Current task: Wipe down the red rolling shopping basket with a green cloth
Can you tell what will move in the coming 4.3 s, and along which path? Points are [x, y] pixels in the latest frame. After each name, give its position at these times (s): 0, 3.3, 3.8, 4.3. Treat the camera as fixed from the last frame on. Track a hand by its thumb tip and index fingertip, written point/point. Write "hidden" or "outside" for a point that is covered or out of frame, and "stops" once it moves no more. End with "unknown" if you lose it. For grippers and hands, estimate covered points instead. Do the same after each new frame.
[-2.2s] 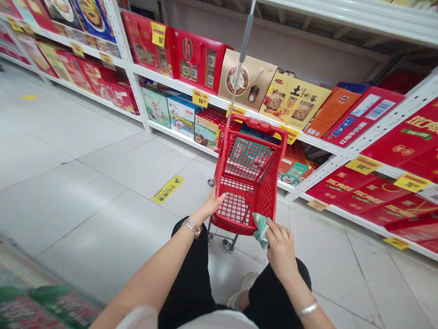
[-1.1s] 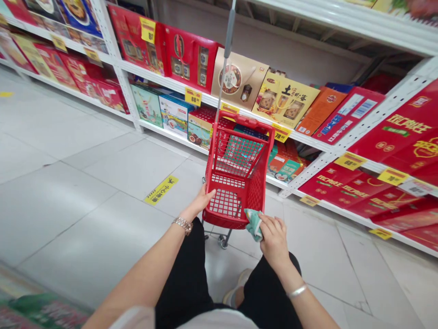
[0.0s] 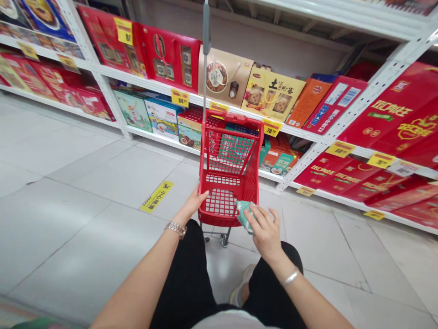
red rolling shopping basket: [229, 177] hidden [225, 188] [227, 187]
green cloth: [244, 215] [293, 186] [281, 180] hidden
right hand: [254, 221]/[242, 212] [303, 190]/[292, 183] [290, 187]/[281, 179] unknown

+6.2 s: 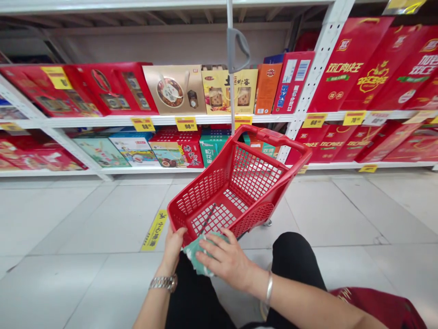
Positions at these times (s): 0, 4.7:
red rolling shopping basket: [229, 194] [202, 186]
green cloth: [202, 254] [267, 182]
left hand: [186, 228]/[183, 216] [160, 207]/[169, 200]
right hand: [205, 258]/[197, 257] [281, 185]/[262, 176]

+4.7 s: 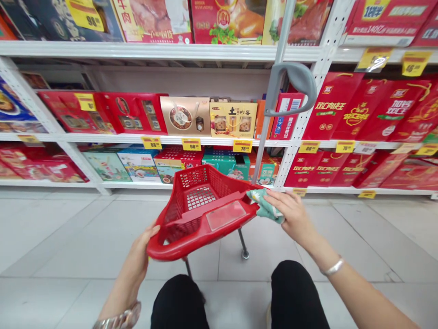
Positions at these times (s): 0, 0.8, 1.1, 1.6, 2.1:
green cloth: [267, 205] [155, 256] [202, 243] [282, 207] [175, 252]
left hand: [163, 225]/[171, 218] [161, 220]/[157, 225] [156, 225]/[154, 228] [159, 221]/[161, 222] [152, 224]/[154, 221]
right hand: [281, 208]/[262, 198] [158, 257]/[153, 250] [216, 246]/[200, 237] [295, 214]/[279, 196] [183, 253]/[172, 247]

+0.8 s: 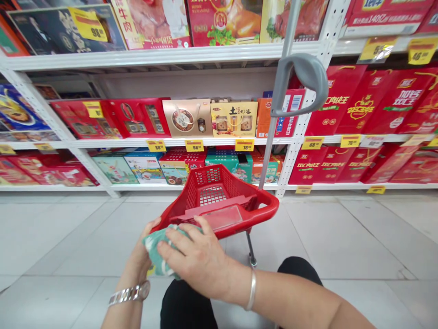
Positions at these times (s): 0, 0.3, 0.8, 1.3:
green cloth: [163, 251] [206, 240] [285, 204] [181, 248]
right hand: [166, 253]/[161, 246] [219, 242]/[204, 234] [297, 211]/[280, 193] [188, 249]/[178, 243]

